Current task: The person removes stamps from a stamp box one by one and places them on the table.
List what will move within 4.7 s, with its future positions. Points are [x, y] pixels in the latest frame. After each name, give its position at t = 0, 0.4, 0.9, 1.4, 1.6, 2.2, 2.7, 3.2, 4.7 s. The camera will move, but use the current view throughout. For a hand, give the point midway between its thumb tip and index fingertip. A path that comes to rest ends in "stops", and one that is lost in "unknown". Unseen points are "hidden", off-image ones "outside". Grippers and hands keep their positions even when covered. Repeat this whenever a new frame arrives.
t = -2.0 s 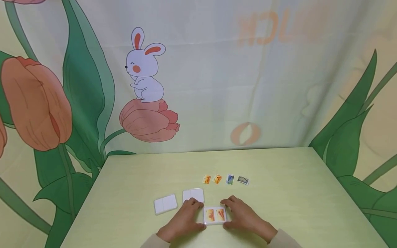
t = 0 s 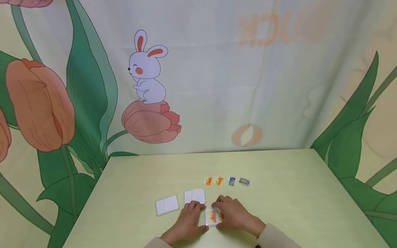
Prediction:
clear plastic box lid: [216, 216] [216, 216] [216, 216] [216, 216] [216, 215] [226, 207] [237, 202] [249, 204] [256, 207]
right hand: [208, 207] [208, 207] [208, 206] [208, 206] [209, 205] [218, 198] [228, 194] [238, 194] [233, 192]

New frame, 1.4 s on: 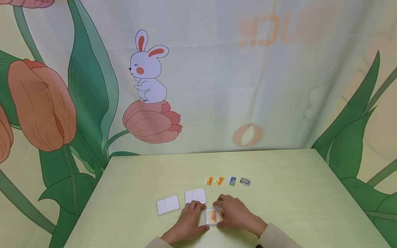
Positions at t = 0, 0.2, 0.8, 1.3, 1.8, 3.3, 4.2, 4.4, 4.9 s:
clear plastic box lid: [216, 216] [217, 215] [227, 207] [238, 202] [250, 204] [257, 206] stops
right hand: [209, 206] [210, 204] [219, 197] [229, 193] [239, 194] [233, 192] [220, 200] [218, 202] [217, 204]

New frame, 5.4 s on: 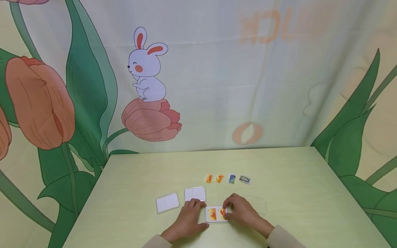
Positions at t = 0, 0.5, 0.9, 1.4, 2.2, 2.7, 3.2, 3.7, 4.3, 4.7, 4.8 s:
orange and yellow stamp: [223, 214] [223, 214] [223, 217] [221, 217] [220, 197] [220, 193] stops
right hand: [217, 203] [217, 203] [217, 203] [217, 201] [217, 185] [216, 181] [218, 180] [220, 180] [213, 192] [210, 197] [210, 198]

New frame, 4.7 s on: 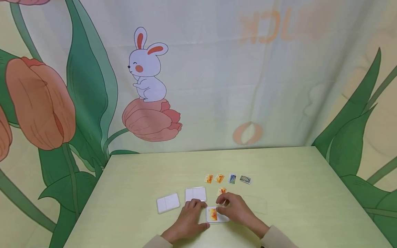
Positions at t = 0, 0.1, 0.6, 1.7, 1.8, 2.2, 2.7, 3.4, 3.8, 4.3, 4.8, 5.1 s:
orange and yellow stamp: [213, 214] [213, 214] [213, 214] [213, 214] [213, 214] [213, 214] [213, 214] [213, 215] [213, 216] [213, 216] [214, 210] [215, 202]
right hand: [211, 197] [210, 198] [209, 202] [209, 203] [209, 204] [209, 204] [209, 205] [209, 206] [209, 203] [208, 201] [209, 195] [211, 187]

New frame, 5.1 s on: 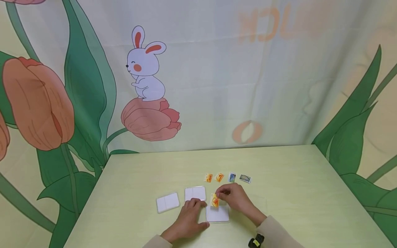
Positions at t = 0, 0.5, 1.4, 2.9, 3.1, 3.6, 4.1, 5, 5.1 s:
white stamp box base: [217, 214] [217, 214] [218, 215] [213, 221] stops
orange and yellow stamp: [215, 201] [212, 190] stops
left hand: [202, 205] [202, 204] [202, 204] [205, 198] [209, 194] [223, 188] [234, 187] [243, 192] [243, 193]
right hand: [210, 187] [208, 178] [211, 176] [226, 185] [230, 185] [243, 185] [251, 186] [252, 197] [252, 197]

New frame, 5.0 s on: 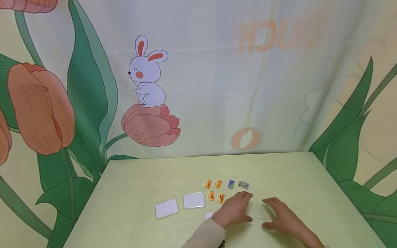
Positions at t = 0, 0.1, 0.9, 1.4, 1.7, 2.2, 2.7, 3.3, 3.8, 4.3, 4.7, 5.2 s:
clear plastic box lid: [256, 210] [256, 210] [256, 210] [256, 211] [255, 212] [256, 210] [250, 207] [239, 208] [229, 212] [221, 215] [218, 217] [217, 217]
left hand: [241, 198] [242, 199] [240, 201] [240, 200] [240, 201] [240, 199] [236, 197] [226, 198] [216, 202] [210, 205] [206, 207] [206, 209]
right hand: [251, 203] [251, 203] [251, 205] [250, 203] [249, 204] [249, 202] [245, 197] [235, 198] [226, 201] [219, 204] [216, 206] [215, 208]

